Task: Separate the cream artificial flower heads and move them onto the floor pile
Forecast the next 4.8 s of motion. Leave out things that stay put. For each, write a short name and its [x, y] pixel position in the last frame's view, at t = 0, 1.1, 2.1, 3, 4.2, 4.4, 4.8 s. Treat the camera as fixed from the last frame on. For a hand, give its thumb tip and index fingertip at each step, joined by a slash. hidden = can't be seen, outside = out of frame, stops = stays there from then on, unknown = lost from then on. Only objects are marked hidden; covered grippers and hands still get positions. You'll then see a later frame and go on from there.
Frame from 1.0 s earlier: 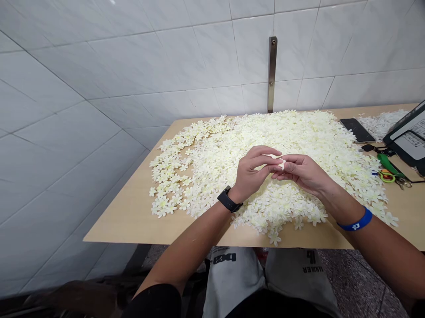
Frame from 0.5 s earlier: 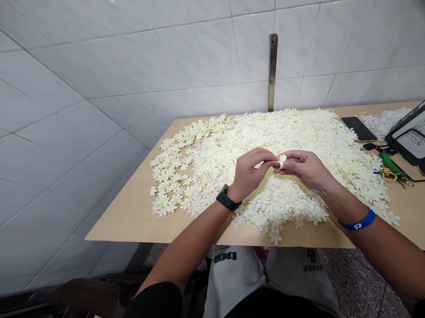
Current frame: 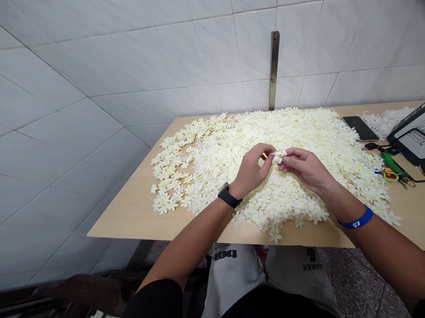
small stack of cream flower heads: [279, 157] [287, 136] [269, 132] [264, 137] stops
left hand: [273, 155]/[275, 155] [288, 132]/[274, 151] [262, 139]/[268, 131] [261, 136]/[264, 137] [259, 133]/[261, 136] [258, 133]/[260, 130] [262, 133]/[263, 136]
right hand: [282, 159]/[284, 158] [284, 128]/[291, 144] [267, 131]/[270, 133] [265, 137]/[267, 137] stops

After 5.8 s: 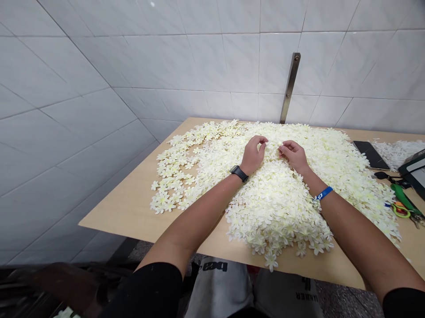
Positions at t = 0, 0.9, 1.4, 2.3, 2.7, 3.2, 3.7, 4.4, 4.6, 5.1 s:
left hand: [265, 143]/[267, 144] [265, 146]/[269, 139] [269, 146]/[271, 138] [262, 141]/[261, 143] [271, 145]/[273, 142] [271, 147]/[272, 149] [266, 143]/[266, 144] [272, 149]/[274, 152] [271, 148]/[273, 152] [264, 140]/[263, 147]

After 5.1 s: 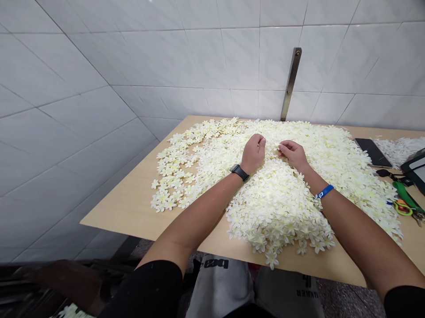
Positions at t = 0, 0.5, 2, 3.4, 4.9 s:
left hand: [265, 138]/[263, 145] [274, 145]/[276, 144] stops

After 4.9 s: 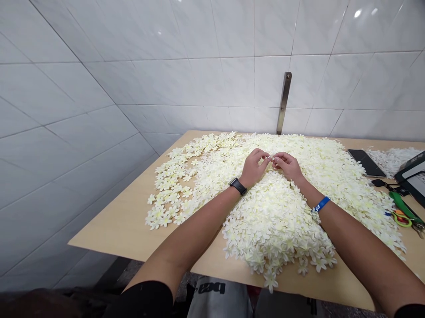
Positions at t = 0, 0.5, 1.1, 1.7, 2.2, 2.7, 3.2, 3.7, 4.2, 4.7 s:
left hand: [272, 158]/[270, 159] [274, 159]/[267, 164] [260, 155]/[265, 149] [273, 164]/[282, 152] [270, 159]/[270, 161] [267, 155]/[268, 152] [271, 159]/[270, 160] [269, 159]/[272, 159] [268, 157]/[269, 158] [271, 158]/[274, 153]

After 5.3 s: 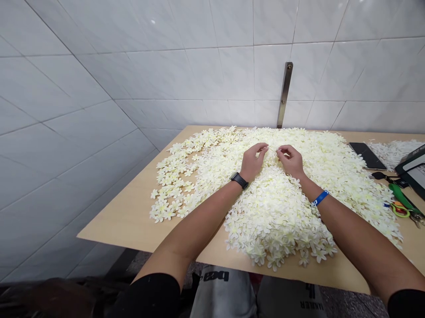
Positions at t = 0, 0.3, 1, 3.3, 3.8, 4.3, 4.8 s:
left hand: [268, 149]/[268, 147] [274, 154]/[276, 152] [271, 151]/[271, 146] unknown

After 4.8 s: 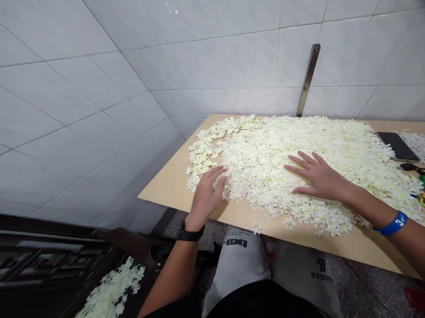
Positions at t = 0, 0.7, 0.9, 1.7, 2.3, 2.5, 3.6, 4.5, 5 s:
cream artificial flower head: hidden hidden hidden hidden hidden hidden [265, 139] [300, 152] [309, 159]
left hand: [227, 181]/[231, 174] [261, 196]/[264, 181] [231, 162]/[234, 155] [218, 143]/[216, 137] [301, 157]/[303, 154] [290, 156]/[293, 156] [261, 142]/[264, 140] [302, 153]/[298, 154] [305, 162]/[309, 161]
right hand: [293, 190]/[283, 165] [311, 156]/[306, 143] [320, 156]/[313, 148] [325, 157]/[318, 154] [317, 160]/[312, 152] [315, 162]/[309, 153] [317, 161]/[312, 158] [322, 155]/[319, 159] [312, 158]/[308, 159]

